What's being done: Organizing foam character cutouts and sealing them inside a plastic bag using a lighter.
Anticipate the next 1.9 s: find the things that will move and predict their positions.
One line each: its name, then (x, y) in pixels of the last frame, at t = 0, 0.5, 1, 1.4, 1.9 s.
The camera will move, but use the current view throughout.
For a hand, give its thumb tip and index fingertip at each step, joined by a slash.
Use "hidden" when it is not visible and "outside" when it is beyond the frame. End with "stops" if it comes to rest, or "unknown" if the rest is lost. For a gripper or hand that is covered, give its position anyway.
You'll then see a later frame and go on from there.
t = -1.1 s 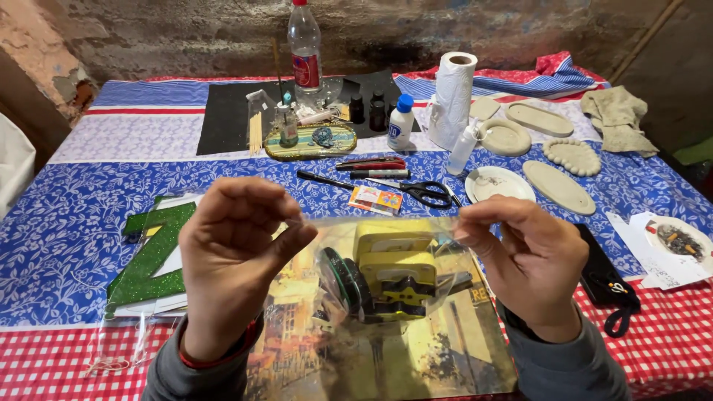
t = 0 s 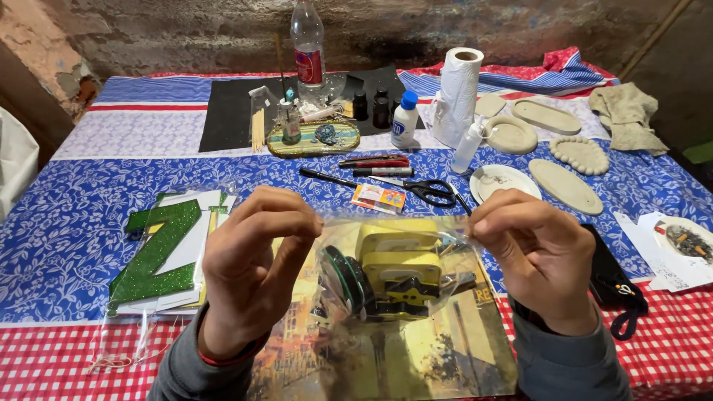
left hand: (313, 231)/(311, 225) (316, 230)/(307, 205) (306, 212)/(301, 204) (324, 221)/(325, 213) (319, 219)/(313, 213)
right hand: (479, 230)/(482, 225) (471, 231)/(482, 216) (467, 224)/(467, 214) (486, 208)/(478, 210) (408, 229)/(412, 193)

